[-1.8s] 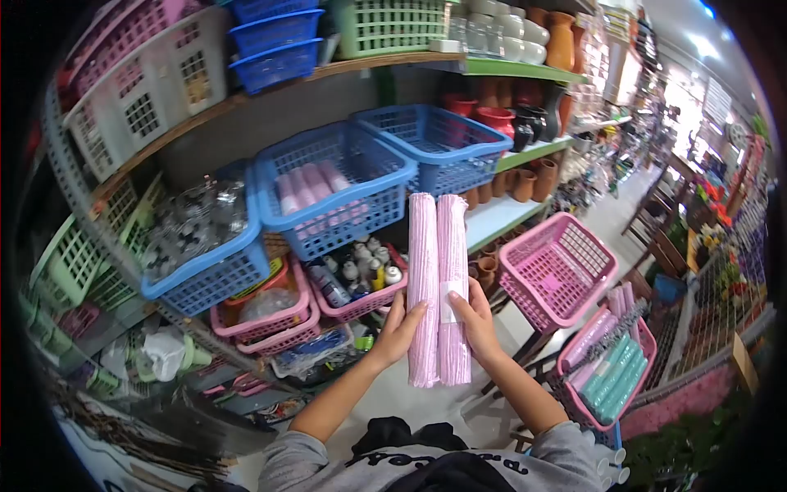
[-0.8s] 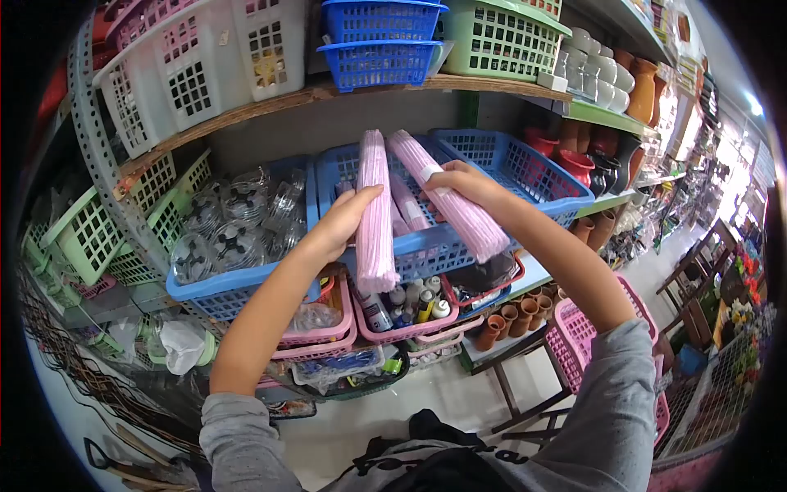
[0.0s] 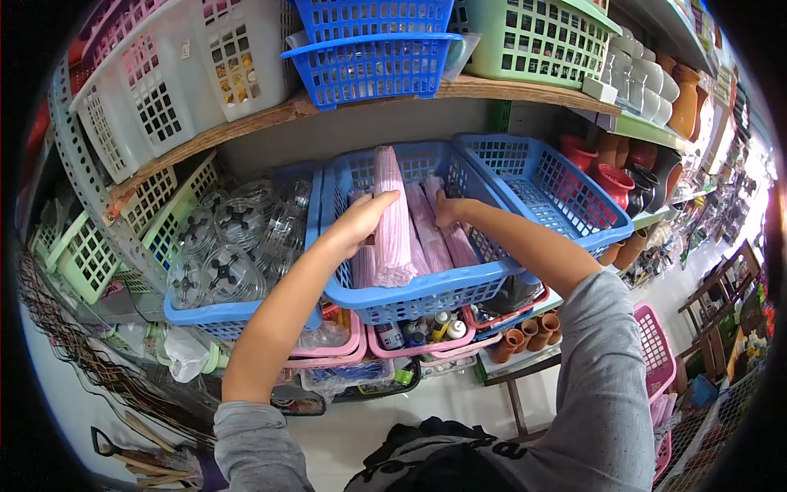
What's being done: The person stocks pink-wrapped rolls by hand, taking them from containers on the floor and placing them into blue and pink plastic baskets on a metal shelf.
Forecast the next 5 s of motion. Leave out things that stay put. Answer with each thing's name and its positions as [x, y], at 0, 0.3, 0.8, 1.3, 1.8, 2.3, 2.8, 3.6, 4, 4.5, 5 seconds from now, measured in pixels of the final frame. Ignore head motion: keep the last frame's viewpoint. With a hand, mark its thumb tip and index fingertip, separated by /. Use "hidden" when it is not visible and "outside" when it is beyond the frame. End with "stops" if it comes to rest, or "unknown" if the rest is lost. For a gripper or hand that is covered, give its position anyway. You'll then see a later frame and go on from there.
pink-wrapped roll: [391, 215] [392, 214] [422, 179] [415, 212] [372, 228] [362, 231] [362, 233] [358, 221] [358, 221] [358, 221] hidden
left hand: [397, 194]/[401, 207] [398, 193]/[402, 194] [354, 168]/[331, 140] [350, 207]/[321, 169] [346, 238]/[334, 215] [346, 239]/[336, 215] [346, 234]/[339, 209] [446, 432]/[458, 413] [385, 452]/[386, 448] [423, 409]/[419, 408] [508, 463]/[508, 459]
right hand: [436, 226]/[444, 198] [395, 186]/[408, 192] [452, 214]/[428, 187] [432, 233]/[418, 215] [355, 218]/[376, 198] [352, 242]/[356, 217] [355, 237]/[361, 209] [491, 450]/[498, 435] outside outside outside

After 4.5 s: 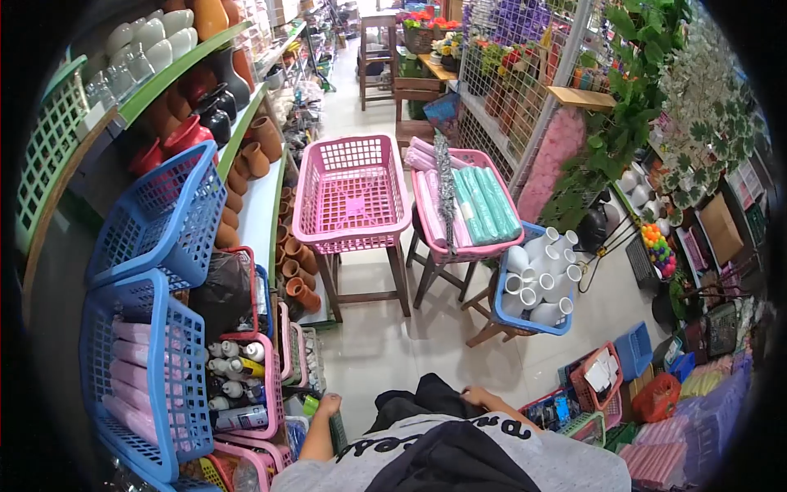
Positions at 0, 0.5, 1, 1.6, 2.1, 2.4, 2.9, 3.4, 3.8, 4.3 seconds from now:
gray fluffy duster: [445, 191] [445, 191] [445, 183] [467, 186] [477, 186] [485, 173] [490, 122] [497, 108] [464, 124] [469, 114]
pink-wrapped roll: [438, 153] [438, 153] [438, 153] [442, 152] [442, 148] [438, 129] [451, 135] [465, 153] [448, 144] [436, 146]
left hand: [341, 396]/[341, 398] [410, 323]/[408, 321] [451, 180]/[452, 178] [436, 153]/[437, 143] [432, 144]/[430, 138] [426, 131]/[417, 126] [448, 140]/[457, 148] [455, 149]/[470, 162] [445, 151]/[456, 158] [432, 145]/[447, 148]
right hand: [461, 398]/[464, 393] [462, 279]/[458, 275] [441, 191]/[458, 176] [464, 187]/[472, 182] [471, 183]/[479, 185] [485, 171]/[488, 174] [505, 140]/[504, 135] [513, 134]/[510, 122] [500, 140]/[495, 127] [507, 147]/[504, 128]

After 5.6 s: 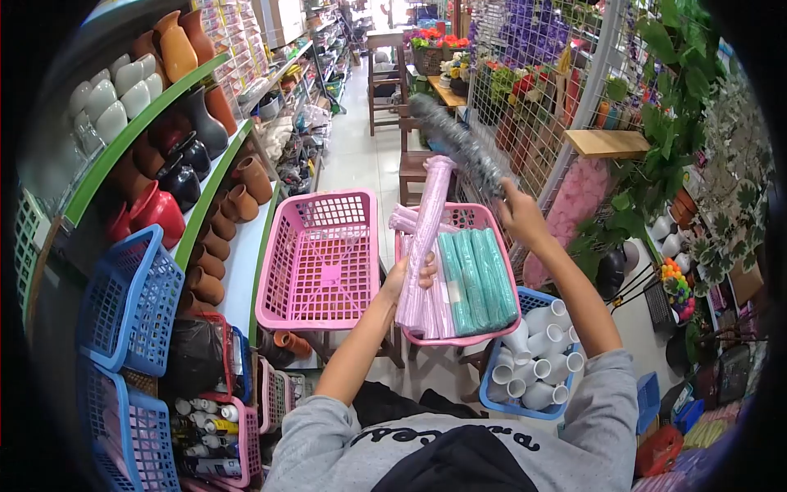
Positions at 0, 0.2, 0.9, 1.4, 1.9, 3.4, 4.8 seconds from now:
gray fluffy duster: [471, 154] [406, 246] [390, 195] [417, 187] [457, 207] [448, 211] [417, 281]
pink-wrapped roll: [423, 244] [414, 238] [333, 256] [366, 281] [357, 272] stops
pink-wrapped roll: [409, 215] [409, 215] [409, 215] [409, 215] [431, 217] [432, 218] [411, 228]
left hand: [419, 250]/[427, 259] [408, 245]/[420, 253] [336, 254]/[331, 252] [356, 265]/[341, 255] [420, 224]/[422, 213] [428, 244]/[428, 236] [403, 243]/[425, 242]
right hand: [497, 209]/[496, 189] [475, 252]/[464, 237] [400, 222]/[406, 204] [420, 213]/[427, 199] [459, 222]/[469, 213] [467, 245]/[470, 230] [479, 296]/[466, 275]

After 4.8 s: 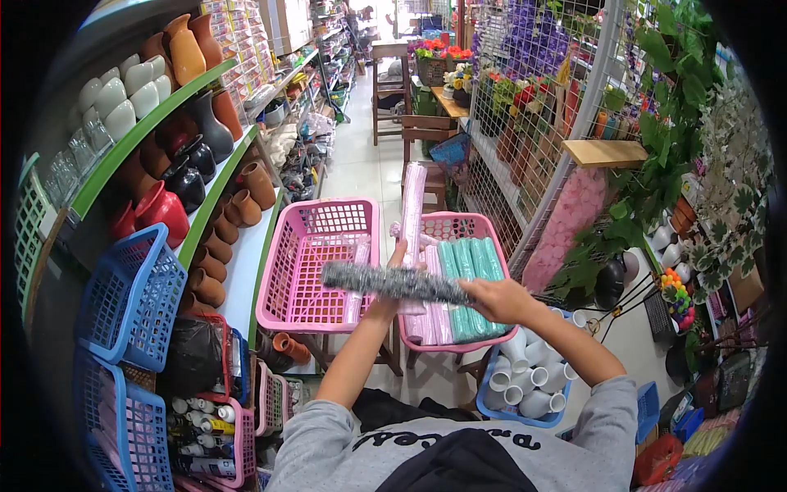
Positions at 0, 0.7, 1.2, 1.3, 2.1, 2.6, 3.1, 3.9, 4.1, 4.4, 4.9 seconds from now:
gray fluffy duster: [416, 287] [475, 177] [448, 221] [492, 171] [471, 201] [442, 247] [435, 270] stops
pink-wrapped roll: [357, 273] [357, 273] [357, 273] [357, 273] [357, 273] [357, 273] [362, 279] [370, 289] [361, 285] [358, 267] [305, 297]
pink-wrapped roll: [411, 234] [431, 241] [451, 245] [458, 246] [427, 250] [392, 262] [335, 247] [287, 242] [279, 238] [261, 233] [191, 318]
left hand: [403, 249]/[424, 248] [420, 244]/[439, 248] [437, 259]/[449, 261] [437, 262]/[452, 266] [421, 263]/[429, 276] [387, 273]/[404, 280] [338, 265]/[359, 276] [320, 264]/[323, 266] [314, 260]/[318, 262] [298, 257]/[305, 258] [252, 314]/[251, 300]
right hand: [476, 301]/[463, 281] [499, 224]/[503, 208] [500, 249]/[493, 229] [514, 221]/[514, 202] [485, 258]/[489, 235] [453, 266]/[458, 248] [411, 265]/[414, 243] [350, 292]/[362, 261] [339, 280]/[364, 257] [334, 265]/[344, 254] [282, 306]/[282, 298]

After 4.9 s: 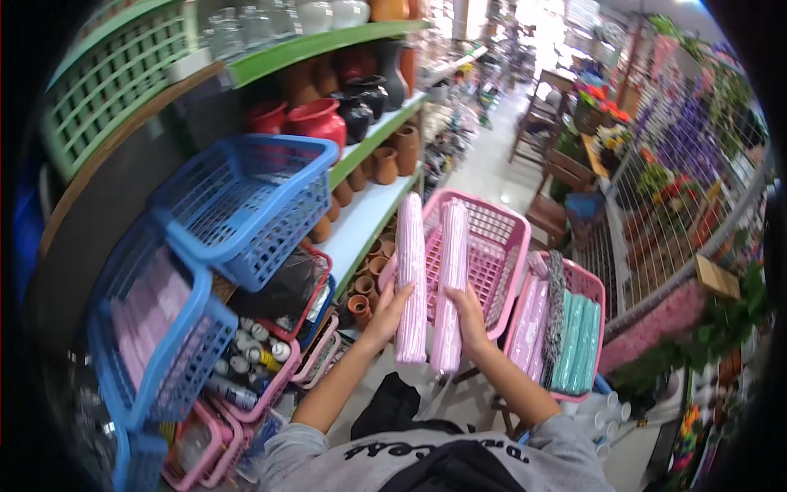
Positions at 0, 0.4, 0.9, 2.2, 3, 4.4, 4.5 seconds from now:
pink-wrapped roll: [450, 287] [351, 381] [180, 425] [144, 326] stops
pink-wrapped roll: [411, 278] [330, 342] [207, 357] [141, 300] [178, 294] [171, 287] [171, 287]
left hand: [409, 284]/[406, 268] [317, 409]/[312, 379] [159, 456]/[153, 419] [86, 334]/[99, 330] [152, 366]/[137, 340] [331, 491]/[329, 490] outside
right hand: [450, 291]/[448, 283] [353, 396]/[341, 369] [164, 434]/[158, 407] [82, 320]/[94, 318] [139, 327]/[149, 317] [416, 456]/[415, 449] [435, 461]/[435, 456]

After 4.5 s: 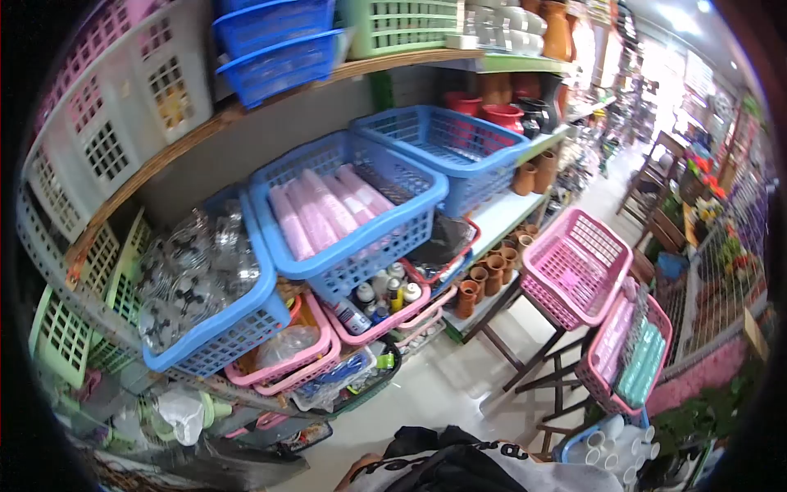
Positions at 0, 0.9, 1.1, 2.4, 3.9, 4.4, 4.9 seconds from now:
gray fluffy duster: [631, 338] [631, 338] [631, 338] [668, 312] [672, 243] [645, 279] [713, 264]
pink-wrapped roll: hidden [639, 290] [639, 290] [639, 306] [644, 255] [659, 260] [671, 273]
left hand: [388, 449]/[385, 450] [524, 389]/[522, 386] [597, 359]/[599, 357] [630, 304]/[632, 298] [636, 253]/[642, 268] [650, 257]/[654, 273] [660, 275]/[662, 284]
right hand: [481, 449]/[482, 445] [574, 389]/[573, 385] [623, 348]/[627, 344] [659, 327]/[663, 329] [674, 287]/[682, 278] [658, 325]/[666, 307] [706, 287]/[708, 286]

